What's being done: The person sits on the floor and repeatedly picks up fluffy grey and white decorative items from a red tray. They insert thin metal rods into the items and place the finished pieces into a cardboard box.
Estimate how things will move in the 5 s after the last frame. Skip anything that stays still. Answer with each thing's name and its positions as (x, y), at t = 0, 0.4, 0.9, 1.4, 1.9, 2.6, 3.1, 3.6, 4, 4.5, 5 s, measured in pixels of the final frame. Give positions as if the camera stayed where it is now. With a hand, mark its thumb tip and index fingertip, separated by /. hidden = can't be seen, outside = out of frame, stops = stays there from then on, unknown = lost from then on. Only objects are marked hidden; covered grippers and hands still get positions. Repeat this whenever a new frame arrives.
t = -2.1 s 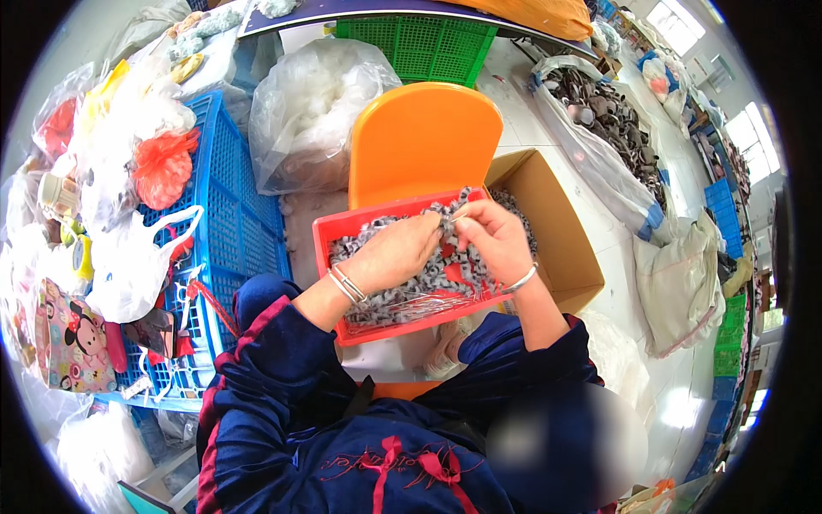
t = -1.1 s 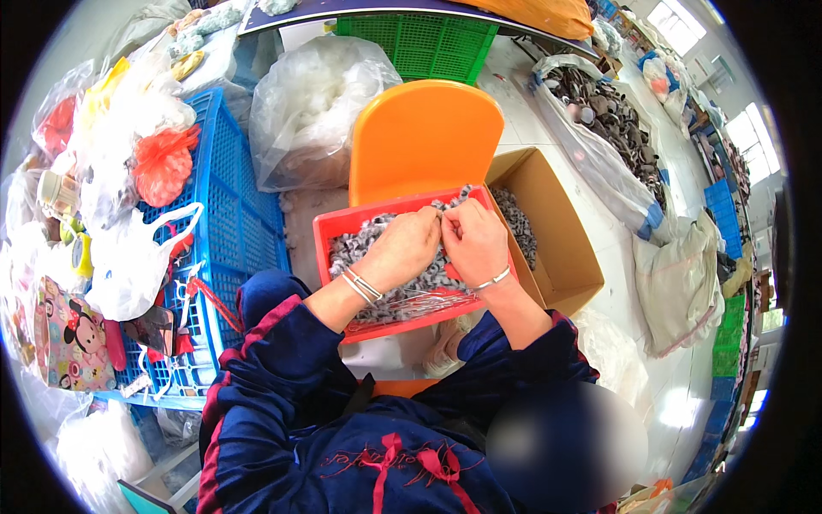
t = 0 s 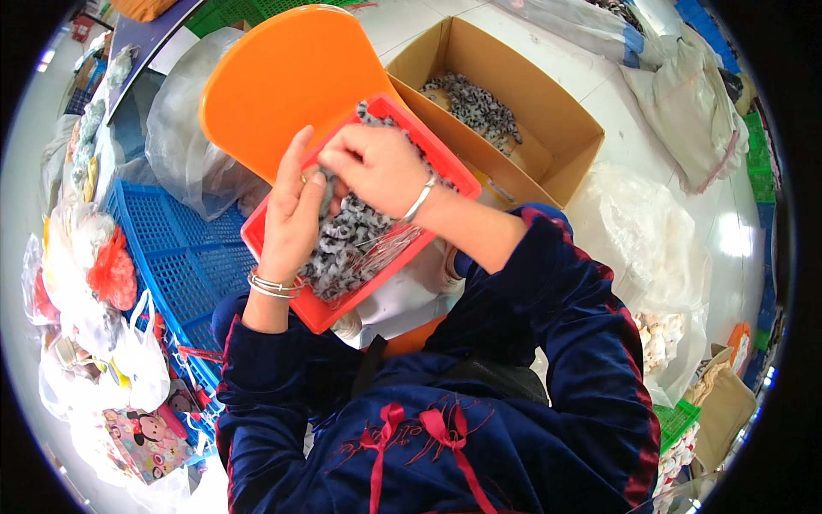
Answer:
fluffy grey striped tail piece: hidden hidden hidden (325, 185) (340, 198) (320, 195) (342, 186) (334, 181) (343, 171) (278, 172) (282, 175)
left hand: (319, 177)/(306, 137) (366, 226)/(360, 205) (354, 218)/(353, 217) (330, 189)/(341, 178) (325, 208)/(347, 197) (332, 188)/(336, 193) (332, 183)/(341, 204) (331, 189)/(346, 205) (345, 211)/(346, 222) (306, 169)/(313, 181) (314, 175)/(319, 173)
right hand: (324, 160)/(331, 168) (428, 100)/(430, 93) (388, 213)/(384, 213) (393, 190)/(391, 183) (401, 231)/(402, 230) (382, 172)/(372, 175) (356, 185)/(357, 173) (351, 170)/(347, 164) (351, 137)/(355, 143) (336, 179)/(334, 177) (334, 175)/(339, 182)

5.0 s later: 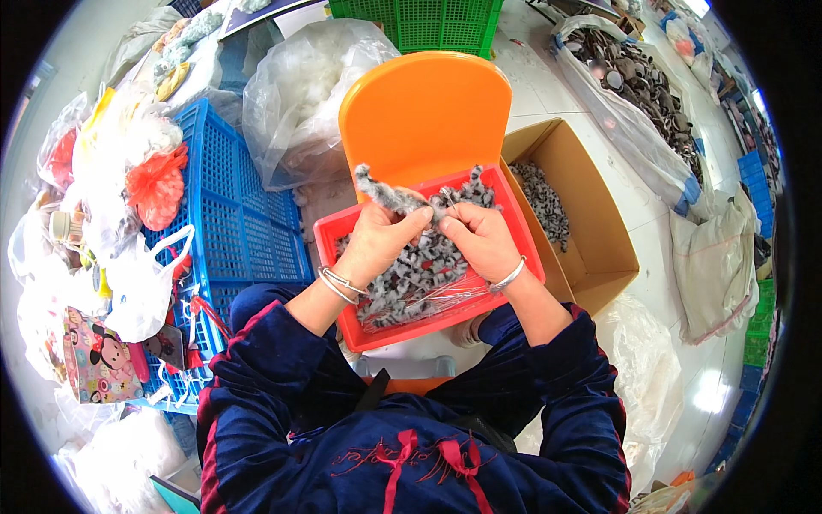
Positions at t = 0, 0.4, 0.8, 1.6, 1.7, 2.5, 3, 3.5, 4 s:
fluffy grey striped tail piece: (394, 197) (378, 191) (380, 202) (384, 198) (392, 203) (382, 200) (390, 203) (394, 204) (400, 207)
thin metal rod: hidden (448, 198) (441, 217) (440, 225) (441, 224) (443, 219) hidden hidden hidden
left hand: (428, 213)/(430, 213) (420, 207)/(426, 217) (421, 212)/(420, 221) (425, 220)/(426, 226) (432, 225)/(433, 232) (429, 216)/(430, 218) (439, 223)/(437, 224) (433, 208)/(436, 217) (440, 200)/(453, 208)
right hand: (441, 222)/(438, 228) (460, 208)/(457, 219) (453, 226)/(457, 227) (455, 232)/(460, 232) (451, 234)/(454, 234) (456, 219)/(453, 227) (450, 225)/(456, 233) (458, 205)/(445, 225) (462, 200)/(435, 202)

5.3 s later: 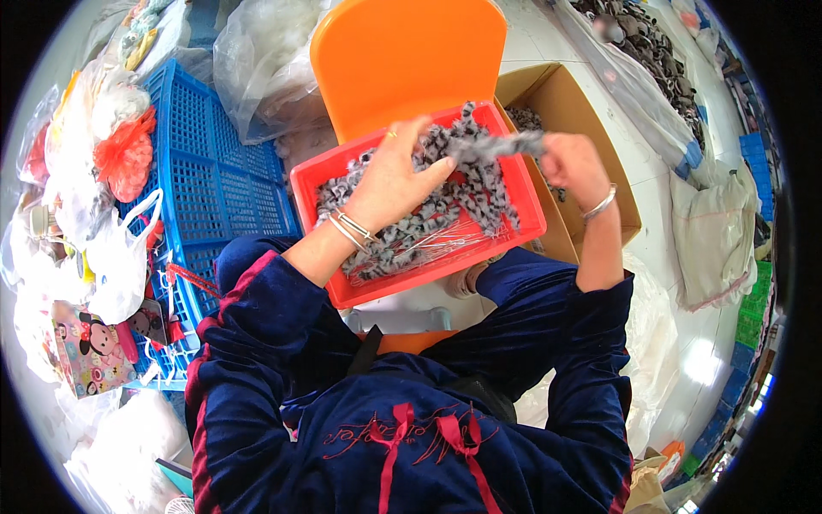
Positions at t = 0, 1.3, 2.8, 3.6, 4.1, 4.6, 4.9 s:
fluffy grey striped tail piece: hidden (483, 152) (406, 153) (400, 159) (419, 173) (404, 155) (424, 174)
thin metal rod: hidden hidden (440, 233) (465, 142) (488, 127) (467, 197) (433, 166)
left hand: (446, 164)/(428, 124) (469, 158)/(461, 176) (418, 152)/(427, 171) (425, 176)/(433, 172) (434, 173)/(448, 198) (421, 164)/(433, 184) (434, 168)/(435, 209)
right hand: (546, 135)/(552, 168) (493, 133)/(483, 137) (454, 222)/(457, 220) (466, 158)/(460, 162) (484, 152)/(473, 153) (458, 181)/(455, 184) (442, 166)/(440, 175)

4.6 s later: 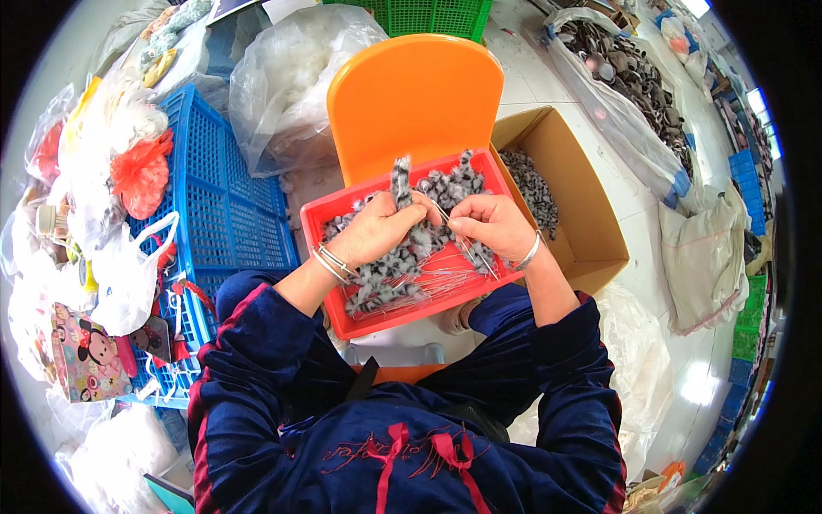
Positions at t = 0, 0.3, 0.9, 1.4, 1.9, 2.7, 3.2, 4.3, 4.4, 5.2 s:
fluffy grey striped tail piece: (407, 199) (424, 217) (413, 203) (401, 193) (399, 190) (384, 178) (384, 178) (389, 186) (390, 188) (386, 177)
thin metal rod: (462, 238) (433, 209) (463, 178) (446, 200) hidden hidden (440, 207) (439, 213) stops
left hand: (422, 208)/(432, 226) (434, 212)/(433, 249) (424, 189)/(419, 226) (406, 177)/(416, 201) (426, 206)/(425, 216) (426, 199)/(426, 206) (426, 203)/(423, 211) (425, 214)/(421, 218) (424, 215)/(422, 217) (428, 209)/(420, 225)
right hand: (454, 223)/(452, 226) (440, 210)/(438, 218) (462, 183)/(455, 191) (433, 220)/(440, 228) (453, 193)/(442, 202) (459, 194)/(455, 208) (449, 215)/(455, 217) (449, 218)/(458, 220) (449, 218)/(457, 221) (444, 218)/(450, 223)

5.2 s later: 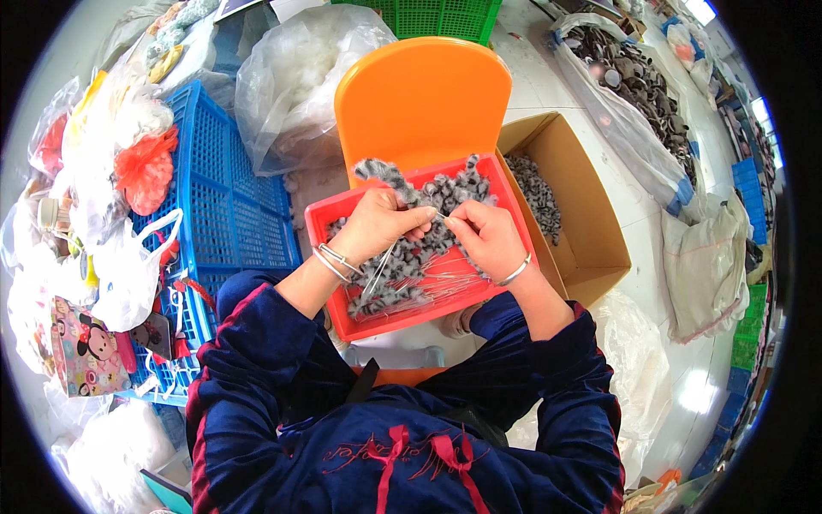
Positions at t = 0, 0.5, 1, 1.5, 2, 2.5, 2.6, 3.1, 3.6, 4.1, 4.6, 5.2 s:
fluffy grey striped tail piece: (392, 180) (369, 157) (379, 177) (391, 184) (401, 206) (399, 180) (398, 180) (397, 185) (400, 182) (430, 180) (437, 187) (452, 206)
thin metal rod: (442, 217) (450, 202) (443, 211) (448, 210) hidden hidden hidden hidden hidden hidden hidden hidden
thin metal rod: (379, 270) (368, 251) (381, 266) (393, 269) (402, 276) (401, 258) (401, 254) (401, 270) (402, 275) (375, 253) (365, 247) (356, 252)
left hand: (433, 213)/(424, 229) (415, 186)/(412, 198) (428, 201)/(422, 216) (441, 208)/(434, 219) (445, 213)/(441, 214) (429, 189)/(446, 201) (425, 186)/(447, 197) (434, 192)/(450, 204) (439, 194)/(449, 207) (402, 164)/(404, 194) (405, 171)/(406, 188) (416, 216)/(414, 224)
right hand: (449, 222)/(455, 227) (466, 219)/(469, 227) (457, 220)/(454, 223) (452, 214)/(452, 222) (449, 213)/(452, 221) (462, 195)/(449, 219) (460, 198)/(447, 224) (459, 196)/(435, 198) (451, 195)/(450, 219) (463, 207)/(468, 222) (470, 216)/(481, 223) (489, 199)/(494, 211)

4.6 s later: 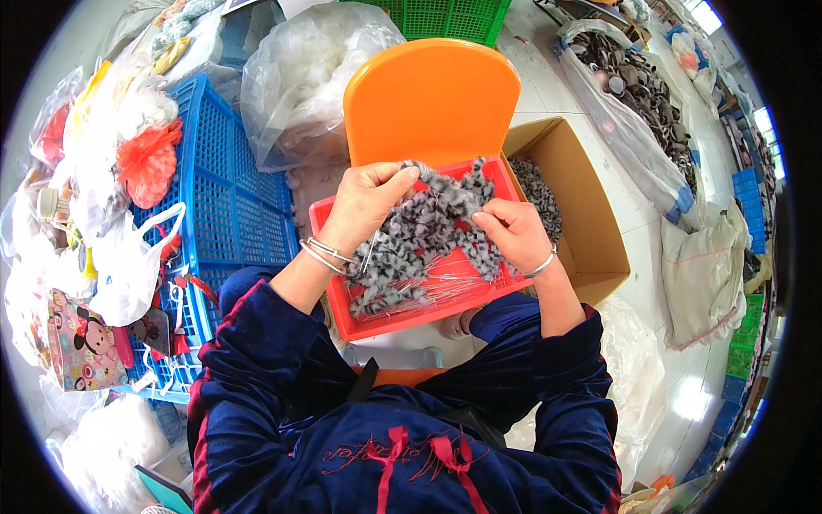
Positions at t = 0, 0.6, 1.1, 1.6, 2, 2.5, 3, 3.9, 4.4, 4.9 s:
fluffy grey striped tail piece: (444, 189) (459, 208) (545, 162) hidden hidden hidden hidden hidden hidden hidden
thin metal rod: (371, 247) (361, 251) (380, 244) (416, 200) (441, 217) (493, 192) (466, 227) hidden hidden hidden
fluffy grey striped tail piece: hidden hidden hidden hidden hidden hidden hidden (459, 235) (429, 182) (428, 176)
left hand: (414, 172)/(413, 189) (423, 217)/(420, 224) (414, 189)/(423, 184) (424, 197)/(435, 186) (444, 220)/(447, 237) (431, 246)/(424, 257) (422, 238)/(417, 237) (446, 265)/(432, 261) (447, 218)/(443, 226) (447, 214)/(444, 225)
right hand: (476, 219)/(486, 226) (496, 202)/(500, 214) (589, 166)/(584, 169) (461, 230)/(461, 229) (451, 212)/(440, 213) (530, 166)/(516, 171) (459, 238)/(471, 233) (468, 226)/(461, 221) (459, 232)/(455, 231) (478, 208)/(477, 212)

